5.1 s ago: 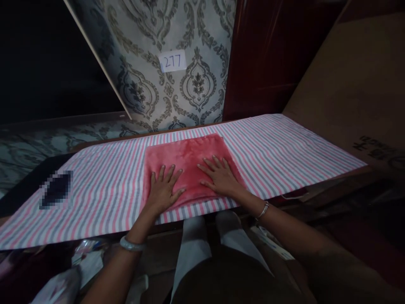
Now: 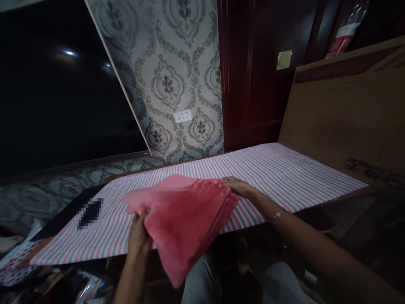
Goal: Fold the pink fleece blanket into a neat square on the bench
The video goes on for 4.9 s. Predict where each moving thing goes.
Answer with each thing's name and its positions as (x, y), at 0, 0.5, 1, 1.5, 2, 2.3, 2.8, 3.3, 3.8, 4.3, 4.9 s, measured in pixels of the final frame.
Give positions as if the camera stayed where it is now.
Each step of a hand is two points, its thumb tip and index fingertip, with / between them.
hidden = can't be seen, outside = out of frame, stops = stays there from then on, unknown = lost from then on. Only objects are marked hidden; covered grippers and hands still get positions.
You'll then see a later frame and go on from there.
pink fleece blanket: (182, 215) (192, 170) (200, 188) stops
left hand: (156, 210)/(152, 203) (161, 163)/(161, 162) (175, 196)/(171, 197) (177, 204)/(171, 201) (165, 208)/(164, 208) (217, 214)/(223, 210) (221, 203)/(221, 200) (216, 196)/(219, 195) (216, 197)/(219, 195) (217, 195)/(219, 193) (216, 193)/(219, 192)
right hand: (218, 186)/(218, 185) (232, 162)/(233, 160) (233, 193)/(235, 186) (239, 200)/(238, 195) (233, 209)/(232, 203) (231, 207)/(229, 202) (228, 202)/(231, 209) (225, 203)/(224, 192) (223, 207)/(220, 195) (225, 207)/(224, 194) (223, 202)/(222, 197)

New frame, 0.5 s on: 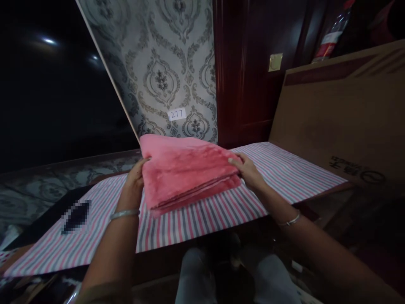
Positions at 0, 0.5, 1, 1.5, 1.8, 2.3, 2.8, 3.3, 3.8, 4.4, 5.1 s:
pink fleece blanket: (187, 169) (195, 187) (195, 189) (194, 189) (193, 188) (194, 187) stops
left hand: (155, 162)/(154, 161) (169, 196)/(165, 197) (171, 204)/(165, 201) (159, 208)/(158, 208) (213, 212)/(218, 208) (215, 201)/(216, 199) (211, 194)/(214, 193) (211, 195)/(214, 194) (212, 194)/(214, 192) (211, 192)/(214, 191) (216, 203)/(216, 195)
right hand: (227, 161)/(228, 159) (228, 191)/(229, 184) (233, 198)/(232, 193) (228, 207)/(226, 201) (226, 205)/(223, 200) (223, 201)/(226, 207) (220, 201)/(219, 191) (218, 205)/(215, 194) (220, 205)/(219, 193) (218, 200)/(217, 195) (224, 202)/(224, 198)

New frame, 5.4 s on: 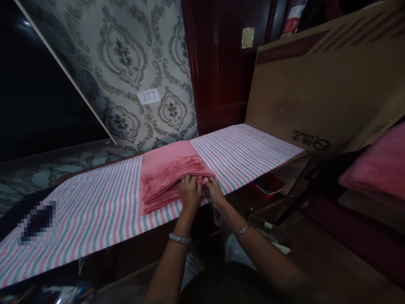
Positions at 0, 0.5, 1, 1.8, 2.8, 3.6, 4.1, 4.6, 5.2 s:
left hand: (197, 181)/(198, 179) (201, 193)/(202, 182) (170, 201)/(170, 192) (161, 183)/(157, 171) (145, 192)/(140, 191) (145, 196)/(139, 194) (144, 196)/(136, 196) (142, 197)/(136, 195) (179, 188)/(182, 187)
right hand: (204, 184)/(204, 180) (209, 186)/(208, 178) (201, 197)/(189, 191) (186, 176)/(182, 164) (208, 169)/(207, 168) (208, 180)/(205, 171) (206, 184)/(204, 180) (208, 181)/(206, 181) (212, 183)/(209, 183)

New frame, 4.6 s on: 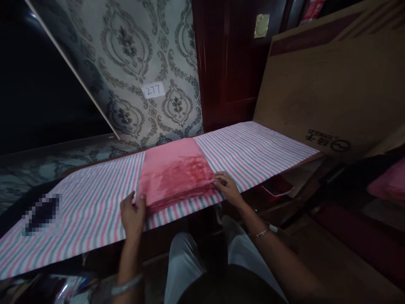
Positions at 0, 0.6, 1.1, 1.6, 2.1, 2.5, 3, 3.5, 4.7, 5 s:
left hand: (144, 194)/(138, 192) (183, 187)/(186, 186) (186, 193)/(187, 188) (183, 192)/(186, 189) (184, 197)/(187, 194) (185, 197)/(187, 193) (185, 198)/(189, 193) (169, 199)/(171, 192) (144, 201)/(140, 212) (146, 203)/(139, 214)
right hand: (213, 181)/(211, 180) (217, 183)/(215, 182) (210, 188)/(204, 184) (211, 185)/(204, 184) (213, 190)/(207, 188) (211, 187)/(205, 185) (212, 185)/(207, 185) (212, 189)/(203, 182) (184, 189)/(180, 182) (180, 193)/(175, 183)

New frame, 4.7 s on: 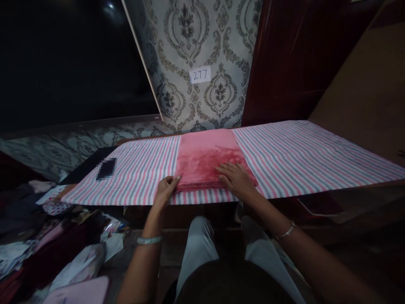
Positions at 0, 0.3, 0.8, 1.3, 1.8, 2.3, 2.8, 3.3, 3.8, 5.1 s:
left hand: (182, 176)/(175, 185) (182, 179)/(174, 186) (180, 176)/(174, 179) (184, 169)/(179, 168) (182, 173)/(175, 170) (239, 189)/(240, 175) (239, 179)/(239, 171) (237, 175)/(236, 171) (237, 176)/(236, 172) (242, 185)/(244, 174)
right hand: (218, 175)/(214, 168) (212, 178)/(209, 167) (243, 169)/(237, 162) (247, 167)/(249, 161) (248, 169)/(247, 163) (251, 183)/(251, 168) (255, 187)/(255, 173) (250, 187)/(251, 186) (256, 187)/(252, 185) (255, 180)/(250, 171)

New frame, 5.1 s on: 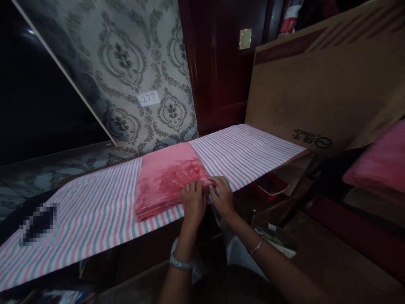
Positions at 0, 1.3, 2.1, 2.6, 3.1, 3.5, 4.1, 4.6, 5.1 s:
pink fleece blanket: (170, 178) (172, 178) (171, 189) (203, 194) (185, 208) (172, 149) (178, 181) stops
left hand: (204, 192)/(204, 182) (143, 201)/(138, 196) (143, 221)/(139, 208) (151, 213)/(147, 196) (105, 177)/(98, 178) (113, 189)/(113, 178) (141, 212)/(135, 222) (137, 205)/(133, 209) (141, 207)/(137, 213)
right hand: (211, 186)/(207, 179) (209, 196)/(205, 182) (181, 216)/(165, 203) (233, 190)/(229, 174) (228, 131)/(226, 131) (217, 139)/(214, 134) (218, 177)/(219, 175) (216, 175)/(218, 172) (217, 178)/(220, 176)

